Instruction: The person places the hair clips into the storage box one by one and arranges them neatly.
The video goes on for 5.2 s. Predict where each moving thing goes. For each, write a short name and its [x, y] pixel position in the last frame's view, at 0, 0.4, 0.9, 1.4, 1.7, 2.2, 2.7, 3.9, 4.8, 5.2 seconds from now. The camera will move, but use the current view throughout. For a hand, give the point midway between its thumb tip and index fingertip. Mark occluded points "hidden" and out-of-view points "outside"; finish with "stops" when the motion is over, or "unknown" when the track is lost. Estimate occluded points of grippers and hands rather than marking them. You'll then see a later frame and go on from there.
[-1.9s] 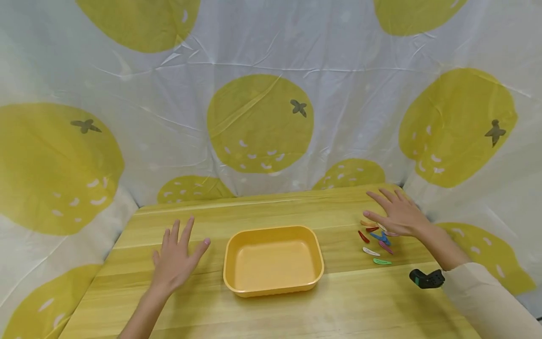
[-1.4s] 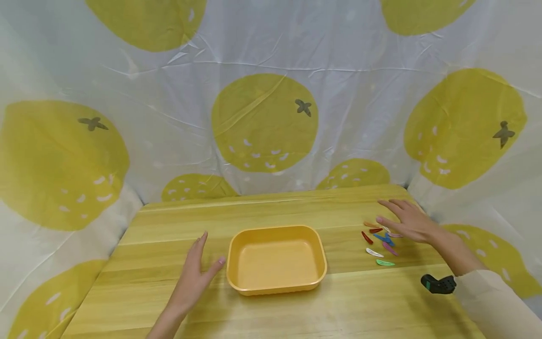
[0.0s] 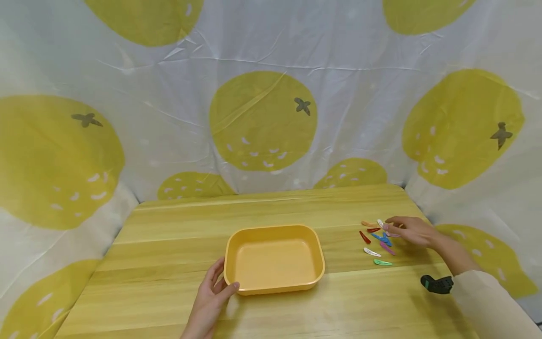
light pink hair clip: [393, 234] [393, 234] [393, 235] [396, 232] [391, 224] [367, 226] [352, 224] [305, 229] [266, 244] [252, 257]
right hand: [380, 227] [385, 236] [388, 239] [390, 233] [385, 229] [361, 223] [345, 220] [298, 223] [259, 241] [246, 252]

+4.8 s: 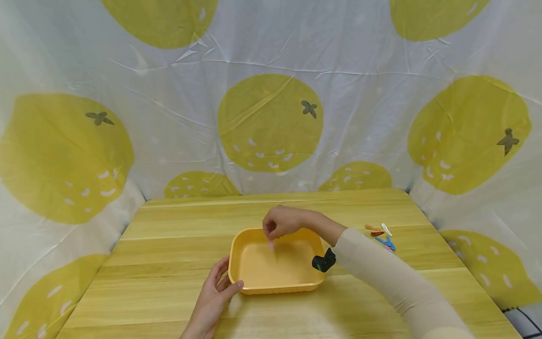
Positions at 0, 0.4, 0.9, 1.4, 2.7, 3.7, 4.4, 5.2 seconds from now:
light pink hair clip: [271, 244] [257, 256] [246, 264] stops
right hand: [264, 240] [250, 251] [239, 259] [238, 261] [240, 260] [260, 247] [285, 236] [326, 224]

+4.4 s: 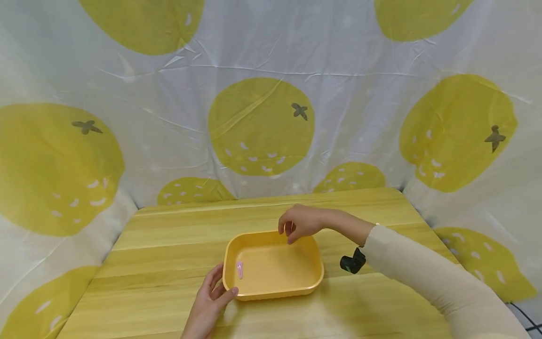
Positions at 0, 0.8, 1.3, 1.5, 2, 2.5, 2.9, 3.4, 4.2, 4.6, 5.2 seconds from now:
white hair clip: [380, 229] [380, 229] [380, 229] [380, 229] [380, 229] [380, 228] [380, 228] [381, 225] [361, 221] [347, 220] [322, 223]
right hand: [279, 240] [319, 225] [349, 220] [359, 221] [373, 224] [372, 229] [374, 229] [373, 222] [354, 217] [341, 217] [318, 220]

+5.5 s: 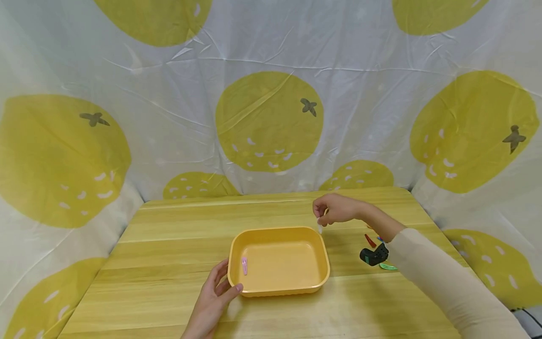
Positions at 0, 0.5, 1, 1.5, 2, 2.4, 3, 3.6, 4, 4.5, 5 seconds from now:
white hair clip: [320, 227] [304, 232] [286, 239] [267, 252] [254, 263] [252, 265] stops
right hand: [314, 222] [297, 227] [280, 234] [261, 248] [248, 258] [246, 261] [246, 262] [245, 262] [247, 261] [254, 253] [267, 247]

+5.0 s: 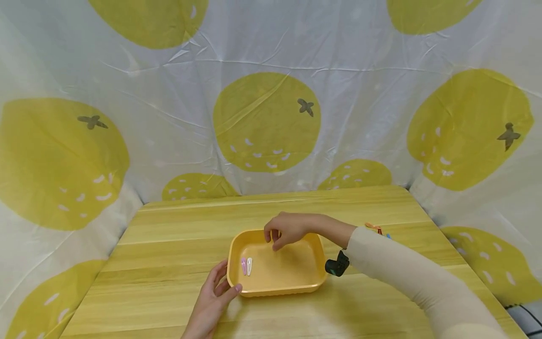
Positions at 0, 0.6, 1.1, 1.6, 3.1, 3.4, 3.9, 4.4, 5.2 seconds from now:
green hair clip: hidden hidden hidden [387, 265] [381, 263] [379, 262] [373, 259] [356, 246] [319, 235]
right hand: [266, 247] [286, 236] [309, 232] [335, 235] [378, 266] [378, 265] [367, 260] [349, 244] [313, 235]

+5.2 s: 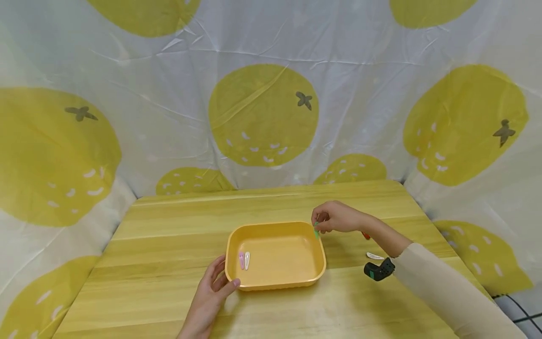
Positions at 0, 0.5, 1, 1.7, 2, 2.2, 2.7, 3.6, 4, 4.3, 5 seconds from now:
green hair clip: [317, 231] [298, 235] [280, 243] [261, 254] [256, 260] stops
right hand: [311, 230] [292, 232] [275, 238] [255, 247] [250, 253] [249, 254] [246, 257] [251, 250] [263, 241] [273, 235] [299, 227]

